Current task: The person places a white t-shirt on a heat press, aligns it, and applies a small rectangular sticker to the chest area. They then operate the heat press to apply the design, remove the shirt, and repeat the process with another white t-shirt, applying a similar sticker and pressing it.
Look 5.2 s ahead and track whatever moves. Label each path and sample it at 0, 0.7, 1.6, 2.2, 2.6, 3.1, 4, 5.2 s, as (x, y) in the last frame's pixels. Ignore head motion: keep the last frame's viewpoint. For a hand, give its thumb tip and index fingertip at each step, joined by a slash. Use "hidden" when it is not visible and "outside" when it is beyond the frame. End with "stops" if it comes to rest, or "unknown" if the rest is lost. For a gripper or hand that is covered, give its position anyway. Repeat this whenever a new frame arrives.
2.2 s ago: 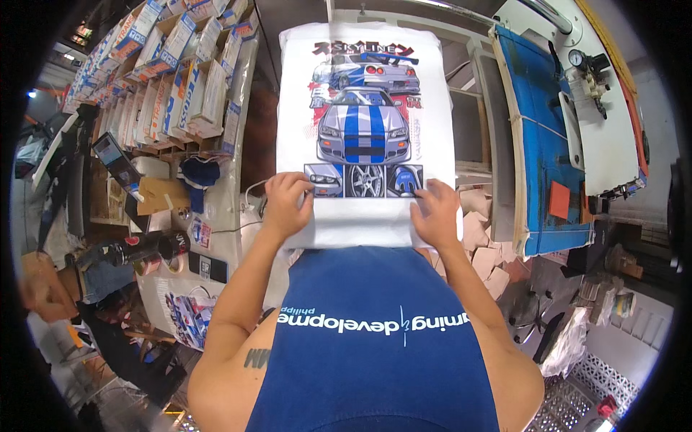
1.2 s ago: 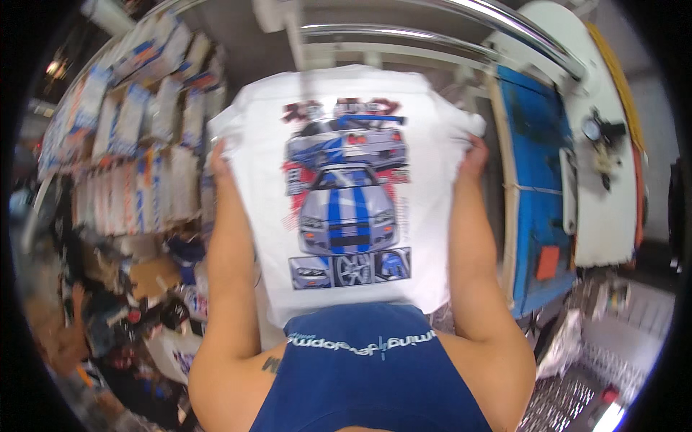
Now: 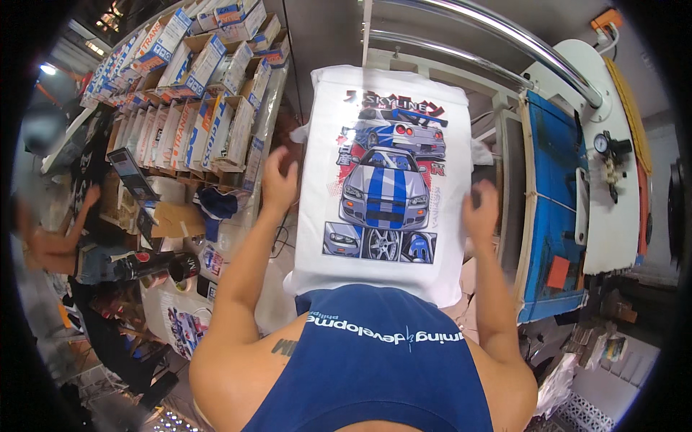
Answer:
white t-shirt with blue car print: (386, 184) (386, 184) (386, 184) (384, 183) (384, 185) (385, 186) (349, 284) (349, 284)
blue swing-away heat press head: (564, 205) (564, 205) (564, 205) (564, 205) (564, 205) (564, 205) (565, 198) (413, 180)
left hand: (295, 163)/(286, 151) (337, 235)/(335, 224) (320, 183)/(314, 176) (280, 111)/(289, 106) (272, 112)/(279, 107) (295, 185)/(305, 190) (325, 263)/(327, 250) (279, 309)/(278, 308)
right hand: (469, 194)/(478, 184) (421, 252)/(429, 238) (461, 203)/(469, 199) (498, 143)/(489, 138) (498, 146)/(495, 141) (468, 200)/(450, 201) (596, 259)/(600, 262) (452, 250)/(542, 242)

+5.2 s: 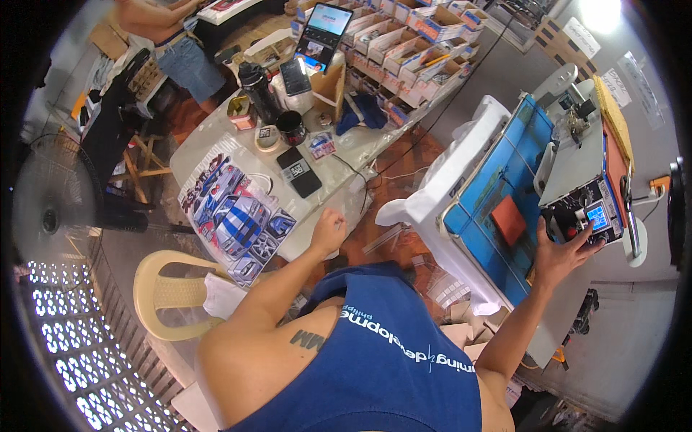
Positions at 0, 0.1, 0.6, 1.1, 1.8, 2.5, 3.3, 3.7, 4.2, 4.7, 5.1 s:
blue swing-away heat press head: (524, 184) (520, 180) (508, 182) (506, 196) (506, 196) (506, 198) (518, 176) (544, 181) (541, 182) (558, 189) (559, 188)
plain white t-shirt: (223, 296) (223, 296) (223, 296) (223, 296) (223, 296) (223, 296) (223, 296) (226, 295) (188, 292) (203, 298) (204, 302)
left hand: (344, 223)/(343, 222) (339, 242)/(338, 241) (299, 308)/(297, 314) (342, 313)/(341, 308) (365, 388)/(367, 388) (299, 357)/(301, 356) (281, 301)/(283, 302) (239, 300)/(243, 299) (181, 299)/(186, 294) (230, 300)/(226, 296) (231, 301)/(228, 299)
right hand: (544, 219)/(596, 221) (539, 213)/(593, 213) (536, 200)/(589, 205) (456, 242)/(445, 220) (384, 296)/(384, 290) (501, 231)/(505, 223) (540, 192)/(566, 179) (549, 193)/(579, 185) (550, 192)/(586, 189) (556, 203)/(589, 190) (563, 198)/(592, 183)

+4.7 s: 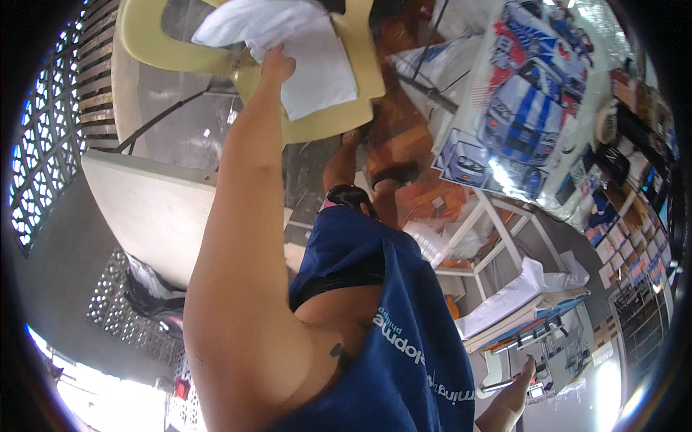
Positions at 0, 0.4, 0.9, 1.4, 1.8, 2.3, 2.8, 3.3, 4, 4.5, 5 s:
blue swing-away heat press head: (530, 337) (529, 334) (528, 333) (536, 324) (541, 316) (546, 319) (543, 323) (546, 320) (526, 326) (498, 334) (478, 347)
plain white t-shirt: (254, 22) (248, 26) (251, 19) (282, 41) (275, 37) (586, 96) (547, 133) stops
left hand: (288, 57)/(284, 44) (286, 57)/(281, 48) (281, 55)/(273, 41) (276, 71)/(273, 49) (262, 25)/outside (547, 181)/(571, 172) (457, 232)/(449, 219) (571, 224)/(570, 219) unknown
right hand: (527, 354)/(531, 369) (528, 355)/(534, 369) (527, 354)/(535, 366) (526, 346)/(529, 365) (530, 347)/(531, 361) (535, 353)/(536, 359) (536, 355)/(533, 361) (536, 352)/(526, 358) (506, 360)/(498, 364) (471, 370)/(466, 371) (452, 377)/(444, 380)

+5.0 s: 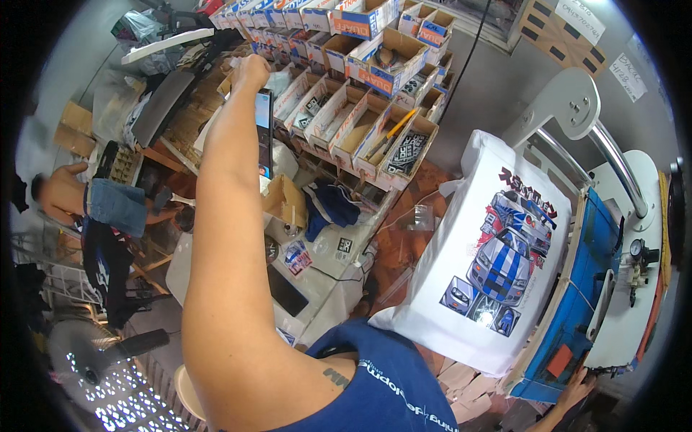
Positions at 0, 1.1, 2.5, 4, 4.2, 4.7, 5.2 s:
white t-shirt with blue car print: (503, 257) (503, 257) (441, 385) outside outside outside hidden
blue swing-away heat press head: (589, 297) (606, 311) hidden (604, 323) stops
plain white t-shirt: (285, 337) (285, 337) (285, 337) (248, 319) (256, 350) (369, 427) (414, 410)
small black logo label sticker: hidden (250, 65) hidden (410, 358) (397, 373) hidden hidden
left hand: (266, 75)/(270, 73) (238, 73)/(236, 73) outside (246, 332)/(245, 332) (285, 389)/(281, 379) outside outside
right hand: (586, 370)/(592, 372) (600, 371)/(600, 369) (650, 336)/(654, 298) (416, 361)/(418, 358) (405, 375)/(406, 371) (386, 431)/(388, 426) outside

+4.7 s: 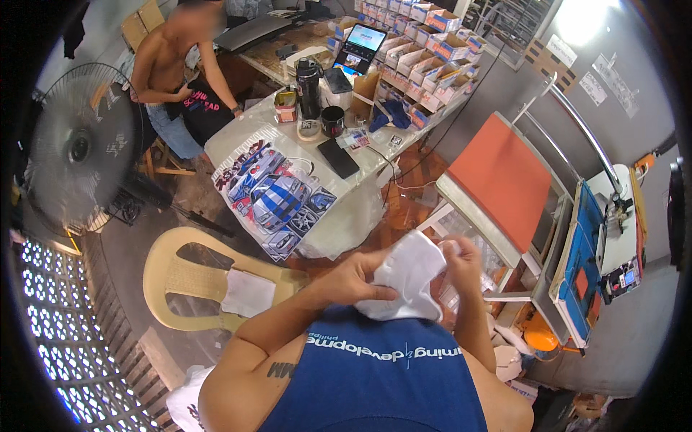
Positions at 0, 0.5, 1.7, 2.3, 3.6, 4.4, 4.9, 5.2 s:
plain white t-shirt: (409, 279) (459, 249) (476, 228) (483, 203) (460, 219) stops
small red rubber pad: (581, 283) (581, 283) (581, 283) (581, 283) (580, 279) (502, 156) (508, 174) hidden
left hand: (392, 298)/(405, 271) (440, 194)/(442, 179) (436, 142)/(434, 136) (455, 137)/(448, 145) (396, 159)/(385, 162) (499, 151)/(504, 150) (508, 171)/(509, 173) (501, 170)/(502, 168)
right hand: (443, 245)/(441, 246) (520, 302)/(530, 295) (548, 272)/(554, 272) (533, 237)/(535, 246) (575, 280)/(580, 285) (510, 184)/(516, 178) stops

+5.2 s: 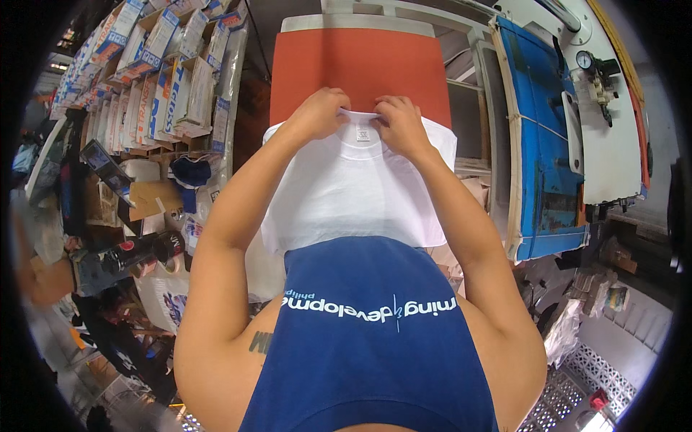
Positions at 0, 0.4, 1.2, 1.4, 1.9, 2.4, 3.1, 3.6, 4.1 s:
plain white t-shirt: (359, 186) (361, 185) (362, 184) (362, 174) (352, 172) (348, 177) (357, 187) stops
small black logo label sticker: hidden hidden hidden (187, 255) (187, 242) (187, 230) (356, 153) (358, 133) (358, 133)
left hand: (348, 115)/(348, 106) (346, 120)/(340, 112) (352, 158)/(341, 152) (352, 147)/(347, 134) (203, 239)/(197, 234) (206, 234)/(202, 236) (357, 198)/(359, 177) (349, 157)/(342, 152) (354, 163)/(354, 142)
right hand: (377, 121)/(378, 113) (379, 120)/(380, 116) (371, 150)/(372, 136) (359, 140)/(363, 119) (357, 138)/(366, 114) (364, 150)/(364, 132) (371, 156)/(374, 156) (373, 161)/(383, 160) (373, 157)/(378, 143)

